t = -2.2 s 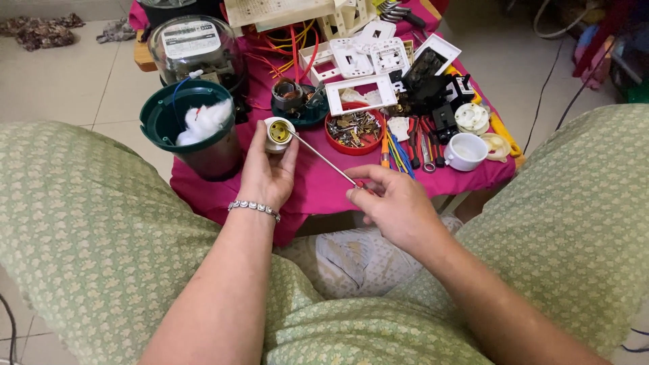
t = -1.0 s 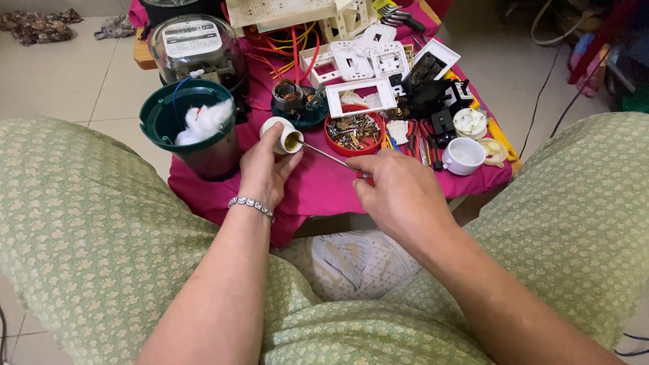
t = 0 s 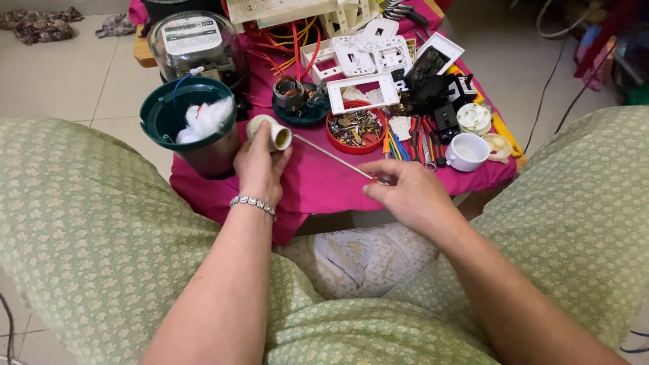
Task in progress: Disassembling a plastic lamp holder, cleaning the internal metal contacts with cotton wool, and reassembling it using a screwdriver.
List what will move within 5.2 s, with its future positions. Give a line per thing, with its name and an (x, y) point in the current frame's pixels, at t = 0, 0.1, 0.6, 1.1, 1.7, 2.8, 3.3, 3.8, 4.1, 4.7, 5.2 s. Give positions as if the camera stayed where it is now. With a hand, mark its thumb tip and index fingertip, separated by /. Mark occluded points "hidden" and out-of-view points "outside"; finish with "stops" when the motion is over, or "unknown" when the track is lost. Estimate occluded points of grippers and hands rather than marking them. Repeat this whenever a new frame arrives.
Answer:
white plastic lamp holder: (270, 133) (268, 133) (279, 129) (321, 128) (347, 126) (342, 125) (343, 127) (347, 129) (348, 129) (298, 131) (290, 133)
red-handled screwdriver: (355, 169) (359, 171) (340, 163) (323, 159) (323, 159) (323, 159) (323, 159) (323, 159) (323, 159) (333, 165) (348, 151)
left hand: (265, 120)/(263, 134) (260, 119)/(259, 133) (265, 120)/(269, 127) (333, 144)/(316, 125) (355, 155)/(337, 107) (354, 155)/(324, 103) (353, 156)/(326, 109) (356, 146)/(335, 130) (327, 124)/(321, 133) (285, 126)/(279, 130) (281, 126)/(274, 131)
right hand: (367, 195)/(363, 172) (371, 192)/(363, 176) (350, 173)/(341, 162) (342, 134)/(340, 132) (362, 118)/(354, 128) (365, 115)/(357, 124) (368, 112)/(356, 119) (373, 114)/(353, 136) (368, 122)/(360, 132) (348, 169)/(343, 157) (366, 166)/(357, 155)

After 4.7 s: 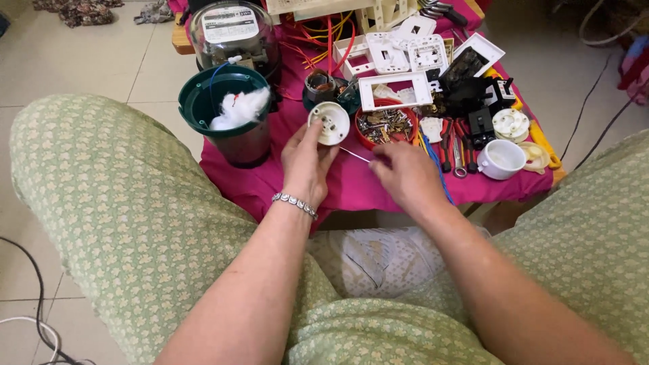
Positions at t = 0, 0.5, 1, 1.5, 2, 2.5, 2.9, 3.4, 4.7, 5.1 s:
red-handled screwdriver: (364, 159) (382, 146) (400, 156) (400, 157) (401, 158) (402, 157) (401, 158) (396, 160) (404, 158) (410, 159)
left hand: (317, 118)/(309, 122) (313, 118)/(304, 123) (323, 122)/(303, 121) (323, 138)/(303, 120) (323, 139)/(304, 126) (325, 137)/(306, 124) (322, 138)/(305, 124) (320, 138)/(304, 123) (326, 137)/(309, 123) (323, 131)/(308, 118)
right hand: (376, 165)/(372, 153) (396, 163)/(386, 152) (411, 177)/(406, 158) (415, 180)/(408, 160) (414, 181)/(408, 160) (414, 180)/(408, 159) (417, 176)/(410, 160) (412, 176)/(406, 163) (413, 174)/(412, 162) (421, 176)/(414, 159)

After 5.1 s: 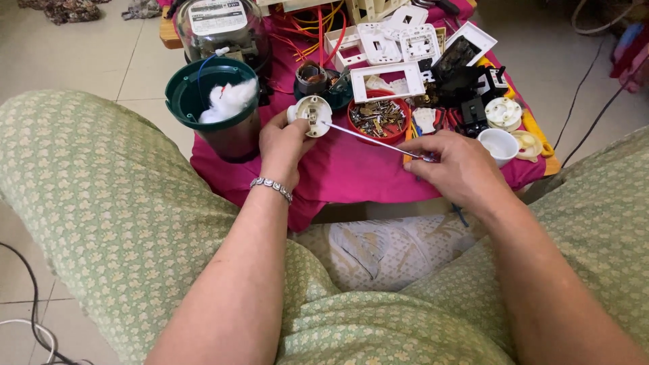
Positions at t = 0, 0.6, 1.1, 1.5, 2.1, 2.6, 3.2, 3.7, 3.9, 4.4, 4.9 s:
red-handled screwdriver: (398, 150) (389, 153) (381, 164) (384, 152) (389, 159) (390, 158) (390, 158) (385, 161) (384, 159) (382, 165) (383, 164)
left hand: (311, 124)/(296, 112) (312, 127)/(298, 111) (310, 125)/(298, 102) (306, 130)/(291, 104) (308, 129)/(295, 100) (310, 129)/(295, 107) (310, 131)/(294, 105) (306, 132)/(293, 101) stops
right hand: (410, 168)/(403, 151) (404, 172)/(396, 156) (397, 181)/(390, 174) (401, 174)/(392, 154) (398, 183)/(397, 173) (397, 181)/(399, 168) (396, 180)/(400, 169) (399, 174)/(398, 175) (400, 172)/(399, 175) (395, 166)/(384, 168) (394, 184)/(385, 168)

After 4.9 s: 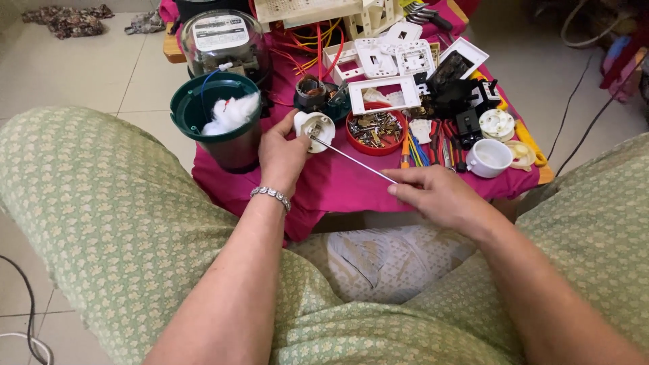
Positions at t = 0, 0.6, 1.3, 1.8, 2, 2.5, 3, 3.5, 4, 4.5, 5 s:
red-handled screwdriver: (381, 175) (381, 166) (387, 162) (385, 162) (388, 168) (383, 171) (375, 173) stops
right hand: (392, 195)/(384, 179) (397, 191)/(388, 169) (402, 178)/(393, 166) (402, 178)/(394, 166) (394, 191)/(391, 170) (401, 169)/(391, 178) (392, 185)/(391, 186) (391, 183)/(391, 185) (393, 180)/(390, 185) (396, 175)/(394, 188) (393, 172)/(390, 184)

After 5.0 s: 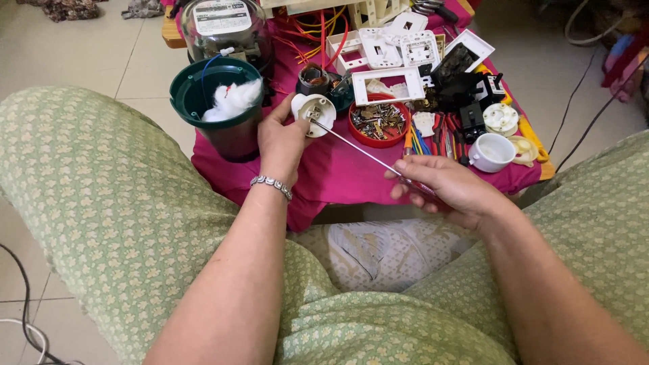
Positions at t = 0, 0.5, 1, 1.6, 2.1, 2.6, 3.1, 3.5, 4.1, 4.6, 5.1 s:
white plastic lamp holder: (314, 114) (311, 126) (312, 136) (289, 142) (250, 154) stops
red-handled screwdriver: (383, 164) (391, 149) (349, 148) (319, 136) (288, 123) stops
large cotton wool wad: (234, 100) (234, 100) (234, 100) (237, 101) (243, 87) (255, 81) (262, 84) (268, 84) (267, 86) (262, 83) (256, 48)
left hand: (307, 125)/(294, 95) (304, 125)/(293, 126) (320, 137)/(308, 121) (315, 129)/(312, 122) (300, 109)/(300, 111) (221, 75)/(211, 73) (234, 71)/(230, 61) (231, 73)/(229, 54) (242, 88)/(243, 85) (224, 79)/(224, 75) (194, 46)/(196, 37)
right hand: (398, 161)/(394, 173) (403, 163)/(398, 161) (357, 136)/(355, 133) (246, 93)/(248, 89) (289, 62)/(286, 64) (288, 81)/(283, 81) (270, 68)/(253, 39) (267, 82)/(260, 69) (261, 81)/(257, 78) (286, 86)/(275, 24) (293, 93)/(286, 64)

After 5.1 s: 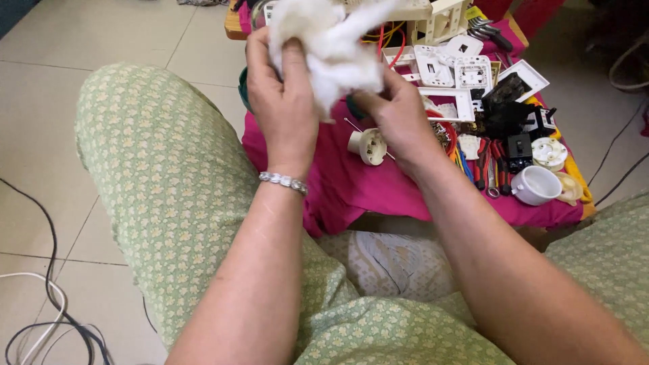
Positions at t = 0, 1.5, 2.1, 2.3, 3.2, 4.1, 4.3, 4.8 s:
large cotton wool wad: (327, 51) (388, 124) (406, 124) (400, 133) (385, 137) (300, 58) (311, 70) (318, 82)
small cotton wool tuft: hidden hidden hidden hidden (452, 135) (489, 111) (486, 112) (478, 116)
left hand: (292, 42)/(292, 35) (361, 105)/(363, 112) (420, 112)/(397, 103) (413, 113)/(394, 105) (382, 111)/(379, 124) (284, 50)/(271, 17) (321, 54)/(306, 74) (312, 80)/(303, 69)
right hand: (358, 98)/(354, 70) (426, 135)/(418, 129) (428, 150)/(437, 128) (449, 129)/(443, 112) (470, 130)/(461, 130) (487, 123)/(475, 125) (484, 124)/(473, 126) (477, 127)/(464, 130)

